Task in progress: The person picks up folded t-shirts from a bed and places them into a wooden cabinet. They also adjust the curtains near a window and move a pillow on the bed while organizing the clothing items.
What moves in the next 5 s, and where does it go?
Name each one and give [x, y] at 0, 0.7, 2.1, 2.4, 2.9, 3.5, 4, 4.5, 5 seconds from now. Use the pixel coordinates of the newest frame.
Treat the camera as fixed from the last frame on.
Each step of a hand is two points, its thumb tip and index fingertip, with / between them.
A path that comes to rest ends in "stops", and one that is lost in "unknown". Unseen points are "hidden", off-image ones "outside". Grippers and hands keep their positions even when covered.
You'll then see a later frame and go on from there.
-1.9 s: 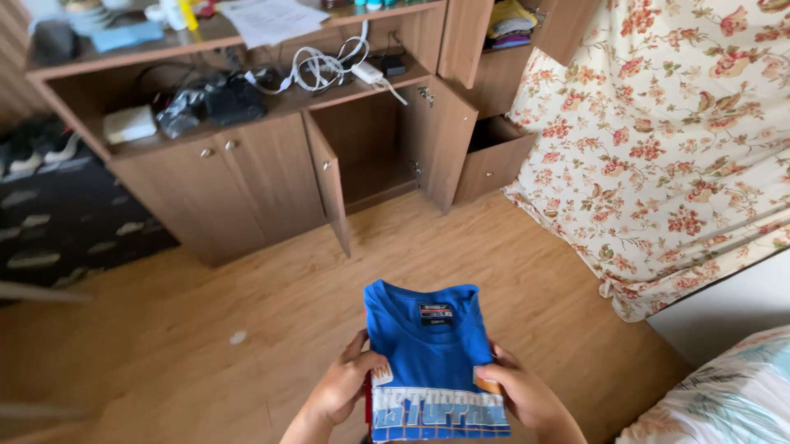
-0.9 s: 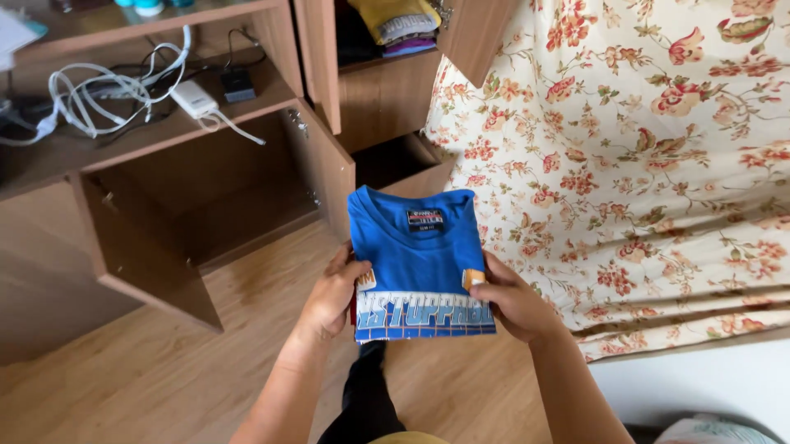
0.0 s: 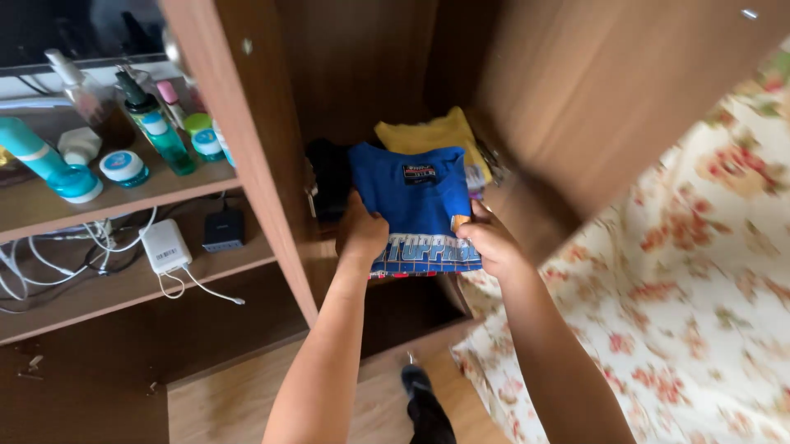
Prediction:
folded stack with blue t-shirt on top: [415, 212] [349, 155] [376, 166] [376, 166] hidden hidden hidden hidden hidden
left hand: [374, 215]/[357, 194] [324, 165]/[320, 150] [407, 311]/[409, 298] outside/[351, 427] outside unknown
right hand: [456, 242]/[452, 201] [369, 187]/[375, 158] [414, 256]/[408, 246] [395, 340]/[388, 343] outside unknown

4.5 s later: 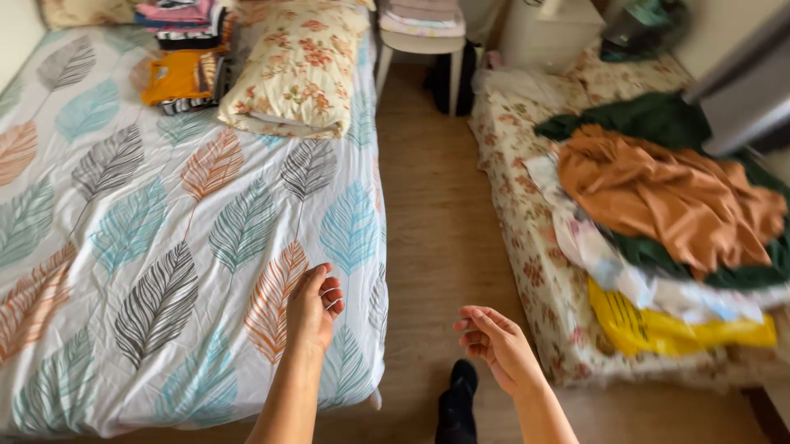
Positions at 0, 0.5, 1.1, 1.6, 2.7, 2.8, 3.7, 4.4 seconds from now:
cream floral pillow: [296, 72] [296, 72] [296, 72] [296, 72] [307, 66] [308, 51] outside outside
left hand: [320, 270]/[327, 269] [327, 220]/[332, 217] [255, 135]/[261, 137] [253, 108]/[257, 111] [297, 65]/[268, 73] [300, 26]/[268, 33] [282, 21]/[263, 42] outside
right hand: [479, 313]/[464, 314] [480, 197]/[468, 205] [368, 59]/[355, 76] [290, 25]/[287, 42] [342, 50]/[338, 58] [342, 33]/[340, 45] outside outside

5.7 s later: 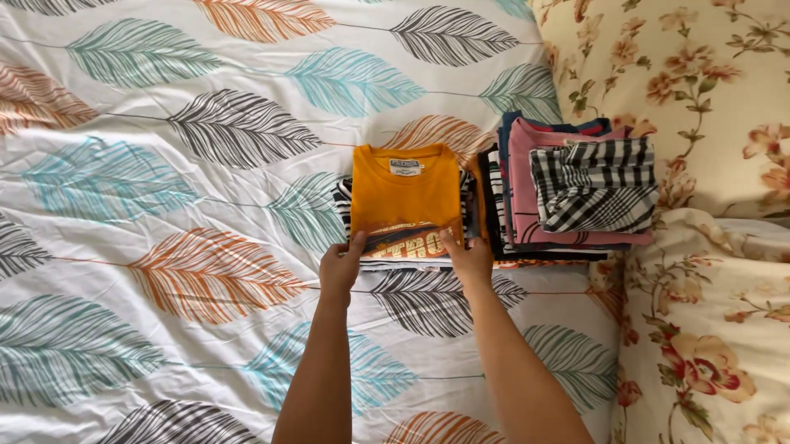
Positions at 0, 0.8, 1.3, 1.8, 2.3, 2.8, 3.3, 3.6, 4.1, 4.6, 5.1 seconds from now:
folded stack with orange t-shirt on top: [406, 205] [396, 363] [390, 391] [391, 394] outside outside outside outside [391, 428] [401, 410] [405, 394]
folded black-and-white striped shirt: [344, 203] [328, 348] [338, 380] [339, 385] [385, 390] [393, 389] [392, 392] [397, 392] [405, 360] [345, 378] hidden
left hand: [362, 234]/[350, 248] [331, 411]/[326, 404] [327, 366]/[322, 341] [343, 360]/[340, 341] outside/[353, 430] [342, 385]/[342, 355] [341, 391]/[335, 385] [363, 376]/[363, 344] [338, 370]/[353, 362] [353, 418]/[331, 412] [350, 404]/[339, 400]
right hand: [441, 231]/[468, 240] [441, 423]/[439, 409] [419, 353]/[461, 345] [427, 373]/[441, 358] outside outside outside outside [442, 421]/[448, 399] [445, 408]/[468, 383] [443, 402]/[452, 385]

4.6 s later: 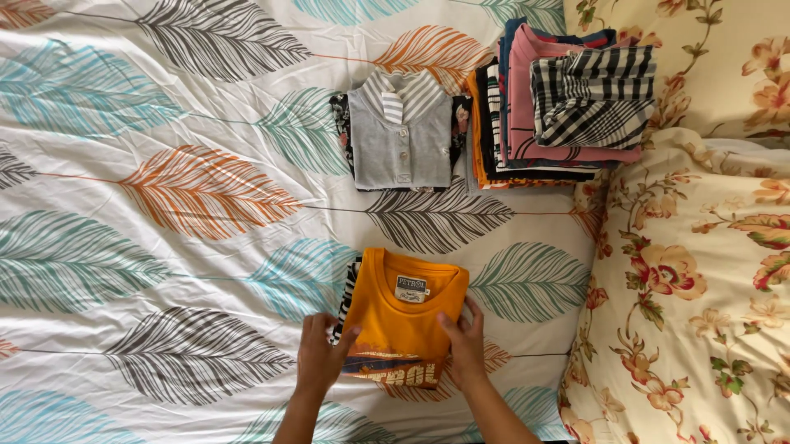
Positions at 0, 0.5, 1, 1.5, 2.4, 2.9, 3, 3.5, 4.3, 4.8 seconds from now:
folded stack with orange t-shirt on top: [402, 318] [405, 304] [400, 311] outside outside outside outside outside hidden hidden
left hand: [357, 328]/[335, 324] [354, 316]/[343, 313] [359, 307]/[342, 299] outside/[332, 436] outside outside outside outside outside unknown
right hand: [442, 317]/[463, 297] [440, 313]/[447, 300] [407, 327]/[432, 309] outside/[407, 414] outside outside outside outside outside unknown

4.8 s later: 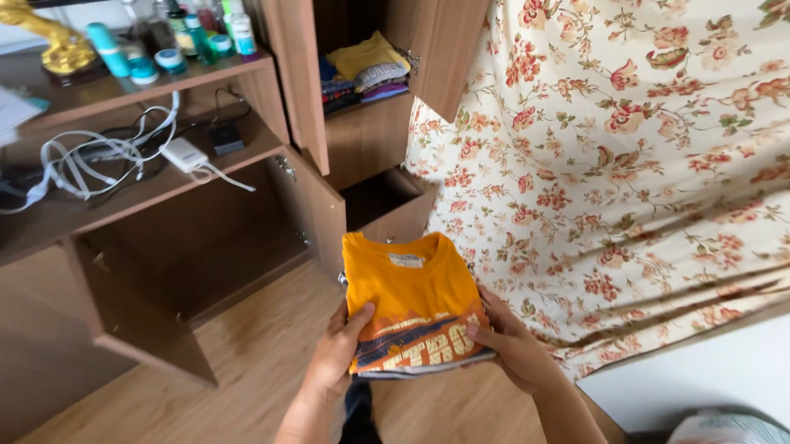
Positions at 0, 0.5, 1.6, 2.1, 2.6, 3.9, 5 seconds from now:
folded stack with orange t-shirt on top: [413, 305] [388, 116] [365, 63] [368, 59] [366, 36] hidden hidden
left hand: [368, 309]/[375, 298] [362, 129]/[365, 134] [349, 86]/[325, 68] [385, 74]/[376, 74] [441, 113]/[447, 105] outside outside
right hand: [470, 332]/[468, 290] [442, 147]/[453, 145] [391, 89]/[389, 78] [409, 115]/[398, 94] [472, 199]/[470, 190] outside unknown

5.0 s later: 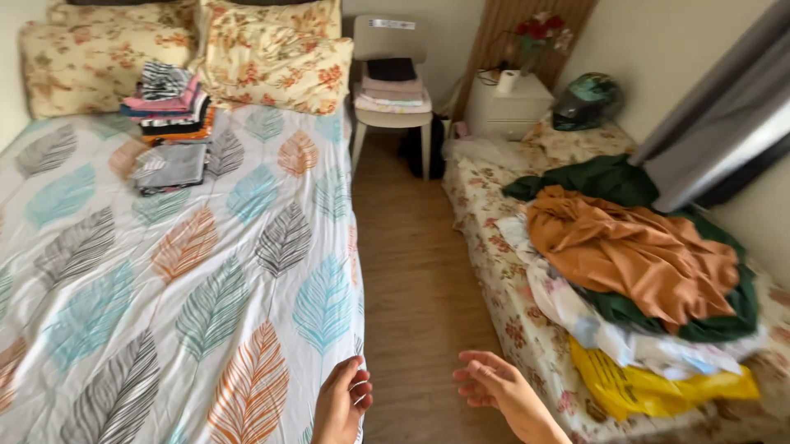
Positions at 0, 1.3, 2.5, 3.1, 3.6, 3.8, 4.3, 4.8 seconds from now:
folded stack with gray striped-collar shirt on top: [170, 166] [170, 166] [170, 166] [181, 172] [260, 214] [273, 224] [348, 287] [352, 426]
left hand: [352, 364]/[361, 360] [298, 193]/[300, 192] [198, 181]/[208, 201] [194, 190]/[189, 204] [280, 231]/[277, 238] [297, 239]/[288, 254] [375, 299]/[362, 318] [393, 425]/[380, 443]
right hand: [476, 365]/[462, 359] [361, 122]/[353, 133] [212, 143]/[220, 155] [203, 168]/[209, 173] [264, 205]/[271, 216] [274, 213]/[271, 229] [322, 274]/[328, 288] [326, 375]/[311, 410]

